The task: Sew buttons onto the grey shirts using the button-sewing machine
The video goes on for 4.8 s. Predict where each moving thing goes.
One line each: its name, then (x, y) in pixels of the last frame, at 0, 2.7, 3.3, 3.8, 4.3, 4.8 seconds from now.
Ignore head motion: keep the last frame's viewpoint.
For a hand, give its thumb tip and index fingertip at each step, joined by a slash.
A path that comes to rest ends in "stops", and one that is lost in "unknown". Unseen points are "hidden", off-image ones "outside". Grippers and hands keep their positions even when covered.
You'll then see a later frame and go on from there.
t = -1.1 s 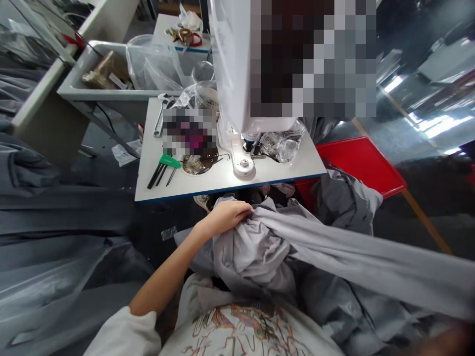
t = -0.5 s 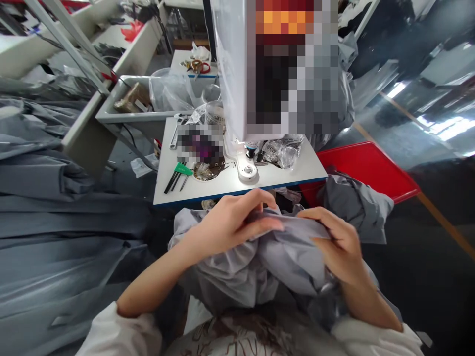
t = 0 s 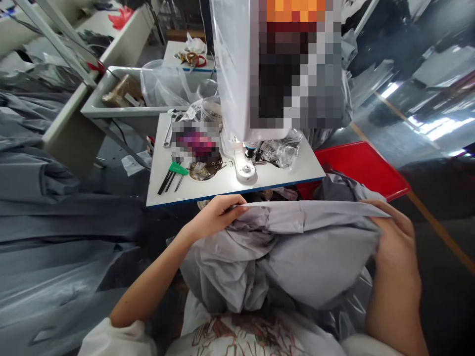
grey shirt: (275, 252) (260, 227) (250, 230) (248, 233) stops
left hand: (248, 206)/(245, 214) (232, 175)/(232, 181) (234, 177)/(231, 187) stops
right hand: (359, 213)/(350, 210) (293, 131)/(288, 131) (250, 162)/(249, 165) (251, 168)/(241, 169) (251, 172)/(242, 172) (252, 180)/(241, 176)

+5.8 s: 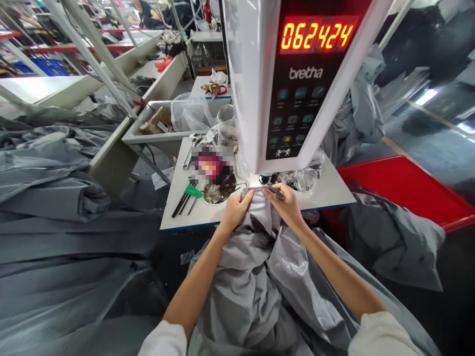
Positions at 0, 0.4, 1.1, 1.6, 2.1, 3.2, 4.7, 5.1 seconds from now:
left hand: (253, 191)/(248, 202) (254, 189)/(246, 202) (255, 192)/(260, 186) (261, 195)/(261, 190) stops
right hand: (267, 190)/(270, 194) (267, 186)/(269, 191) (269, 190)/(269, 188) (279, 195)/(276, 192) (305, 184)/(298, 183) (308, 177)/(306, 175) (306, 184)/(304, 182) (307, 182)/(305, 180)

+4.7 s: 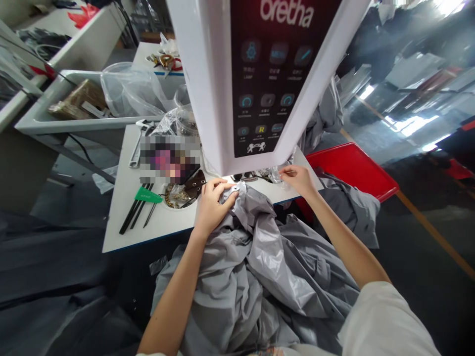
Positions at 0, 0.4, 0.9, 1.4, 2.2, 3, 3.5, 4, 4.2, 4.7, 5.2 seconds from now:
grey shirt: (249, 267) (249, 267) (249, 268) (249, 268) (251, 267) (264, 266) (268, 266) (267, 262) (267, 262) (270, 265) (253, 265)
right hand: (280, 176)/(279, 174) (281, 174)/(279, 172) (281, 173)/(277, 171) (279, 173)/(277, 173) (280, 172)/(277, 172) (280, 173)/(275, 173) (288, 174)/(284, 172) (279, 174)/(276, 177) (280, 174)/(277, 178) (290, 181)/(287, 180) (244, 190)/(239, 191)

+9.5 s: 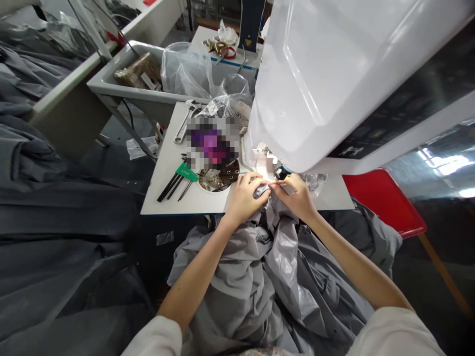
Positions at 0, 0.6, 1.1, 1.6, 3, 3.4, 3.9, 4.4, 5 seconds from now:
right hand: (275, 186)/(273, 186) (301, 166)/(299, 166) (297, 166)/(295, 166) unknown

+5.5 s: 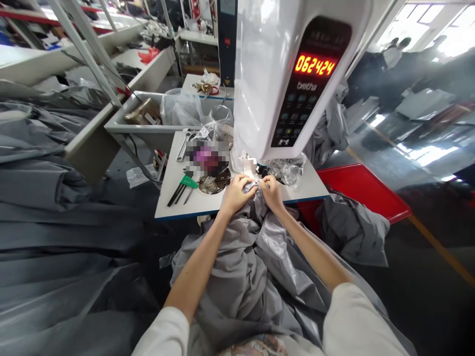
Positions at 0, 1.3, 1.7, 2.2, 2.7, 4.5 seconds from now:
grey shirt: (260, 267) (257, 259) (259, 249) (265, 249) (264, 247) (263, 245)
left hand: (256, 188)/(254, 182) (258, 189)/(254, 180) (251, 179)/(248, 182) (246, 191)/(239, 201) (236, 188)/(231, 199) (245, 190)/(243, 196)
right hand: (261, 180)/(263, 184) (262, 175)/(263, 178) (264, 168)/(264, 174) (263, 196)/(260, 191) (272, 186)/(275, 198) unknown

